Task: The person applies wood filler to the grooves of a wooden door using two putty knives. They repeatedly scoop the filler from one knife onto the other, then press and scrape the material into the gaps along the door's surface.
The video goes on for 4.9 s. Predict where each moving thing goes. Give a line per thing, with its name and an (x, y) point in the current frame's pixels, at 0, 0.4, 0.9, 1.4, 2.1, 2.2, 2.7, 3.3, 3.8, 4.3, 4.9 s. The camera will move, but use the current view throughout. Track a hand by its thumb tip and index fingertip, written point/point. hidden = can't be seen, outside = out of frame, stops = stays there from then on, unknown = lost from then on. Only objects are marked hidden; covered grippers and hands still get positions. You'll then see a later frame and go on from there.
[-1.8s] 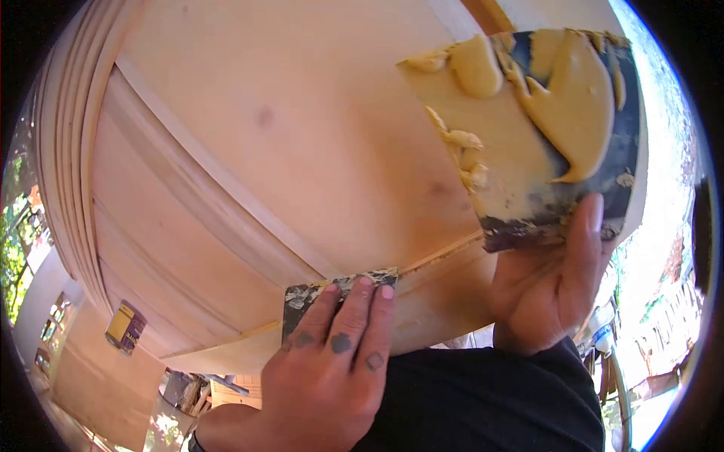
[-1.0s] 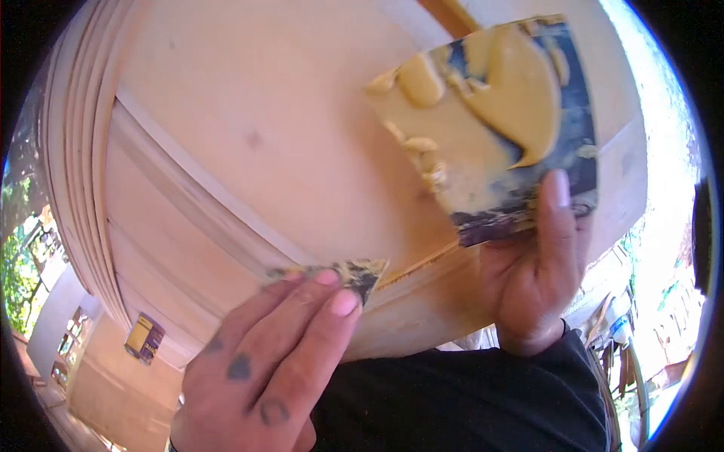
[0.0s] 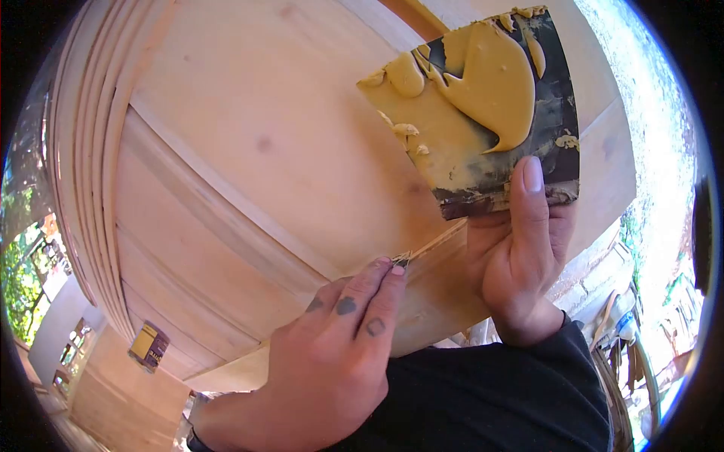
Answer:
wide metal putty knife loaded with yellow filler: (484, 113) (503, 123) (509, 112) (504, 111) (438, 122) (431, 117) (506, 100) (427, 148) (551, 203) (569, 209) (565, 201)
dark metal putty scraper with smeared edge: (373, 288) (393, 292) (330, 284) (333, 266) (309, 228) (338, 213) (281, 267) (255, 305) (241, 327) (359, 266) (321, 273)
left hand: (361, 333)/(404, 268) (375, 333)/(412, 273) (345, 336)/(383, 279) (396, 322)/(402, 283) (340, 282)/(366, 245) (402, 257)/(410, 228) (284, 287)/(300, 206) (279, 347)/(287, 326) (271, 346)/(285, 328) (389, 315)/(400, 289) (357, 330)/(373, 294)
right hand: (533, 173)/(524, 111) (565, 183)/(547, 117) (581, 173)/(562, 108) (571, 170)/(556, 107) (507, 140)/(473, 105) (508, 148)/(471, 106) (574, 147)/(540, 93) (517, 181)/(476, 122) (609, 262)/(588, 174) (596, 249)/(590, 201) (593, 247)/(589, 199)

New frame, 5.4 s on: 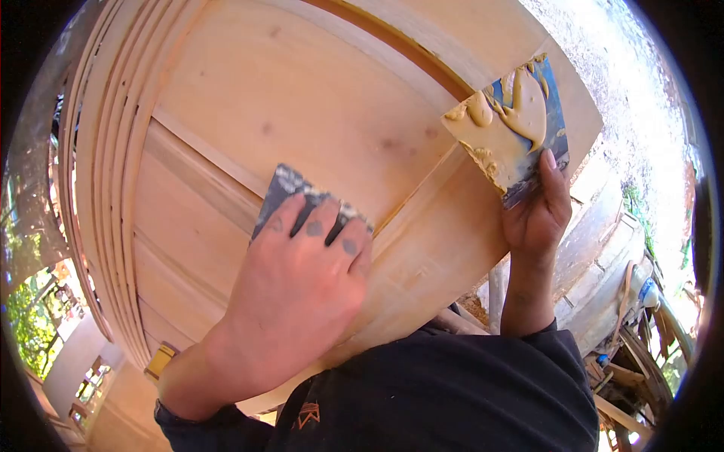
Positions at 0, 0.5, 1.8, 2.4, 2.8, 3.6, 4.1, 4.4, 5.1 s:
wide metal putty knife loaded with yellow filler: (511, 128) (513, 127) (558, 141) (573, 158) (574, 163) (580, 161) (573, 162) (573, 155) (570, 149)
dark metal putty scraper with smeared edge: (305, 220) (309, 204) (204, 334) (205, 323) (201, 306) (201, 321) (216, 319) (221, 322) (239, 314)
left hand: (345, 270)/(352, 239) (352, 253)/(356, 226) (205, 345)/(188, 322) (204, 332)/(195, 314) (201, 321)/(196, 304) (208, 326)/(205, 306) (218, 331)/(210, 305) (230, 339)/(214, 308) (253, 342)/(260, 325)
right hand: (556, 160)/(537, 125) (554, 158)/(537, 121) (564, 153)/(543, 97) (575, 151)/(543, 93) (571, 151)/(542, 96) (575, 153)/(549, 96) (577, 151)/(538, 99) stops

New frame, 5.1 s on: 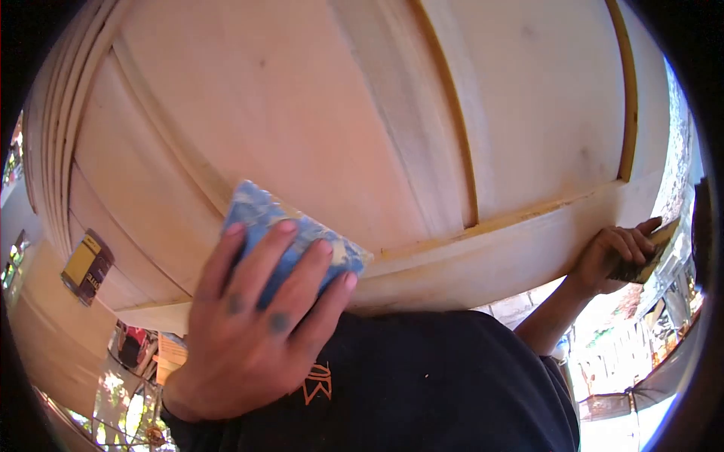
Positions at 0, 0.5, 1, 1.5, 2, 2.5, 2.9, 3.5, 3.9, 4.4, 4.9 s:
wide metal putty knife loaded with yellow filler: (652, 253) (650, 250) (613, 226) (545, 373) outside outside outside (673, 185) (662, 185) (658, 183) (657, 183)
dark metal putty scraper with smeared edge: (288, 251) (301, 251) (256, 288) outside outside outside outside (649, 219) (639, 195) (636, 193) (654, 205)
left hand: (307, 309)/(339, 285) (344, 310)/(354, 275) (272, 336)/(288, 293) outside outside (246, 451)/outside (260, 442)/outside (630, 261)/(655, 222) (635, 234)/(650, 197) (639, 231)/(640, 194) (657, 216)/(648, 196)
right hand: (652, 259)/(656, 214) (647, 262)/(655, 215) (629, 242)/(632, 213) (563, 391)/(581, 349) outside outside outside (671, 210)/(677, 195) (664, 216)/(667, 194) stops

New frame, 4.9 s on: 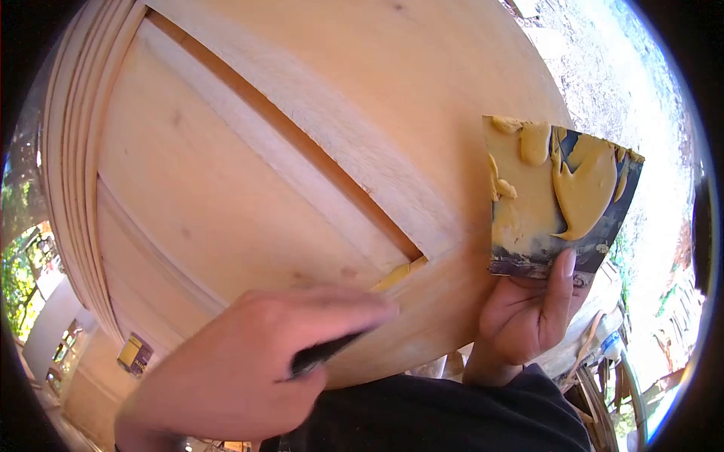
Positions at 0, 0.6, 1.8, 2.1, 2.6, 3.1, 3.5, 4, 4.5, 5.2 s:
wide metal putty knife loaded with yellow filler: (557, 201) (558, 205) (553, 202) (558, 203) (554, 205) (552, 204) (554, 206) (553, 204) (553, 203) (586, 199)
dark metal putty scraper with smeared edge: (330, 348) (327, 279) (364, 332) (301, 363) (318, 278) (242, 319) (305, 284) (290, 270) (255, 314) (233, 337)
left hand: (314, 369)/(395, 309) (374, 347)/(398, 297) (346, 370)/(381, 317) (295, 374)/(361, 331) (369, 313)/(394, 282) (287, 376)/(300, 346) (351, 333)/(375, 306) (357, 344)/(377, 305) (291, 373)/(306, 338) (229, 370)/(241, 339)
right hand: (578, 263)/(584, 214) (581, 272)/(594, 216) (582, 268)/(574, 220) (584, 267)/(575, 220) (583, 270)/(581, 223) (579, 273)/(574, 223) (586, 274)/(582, 226) (584, 269)/(580, 223) (580, 278)/(578, 229) (584, 264)/(587, 230)

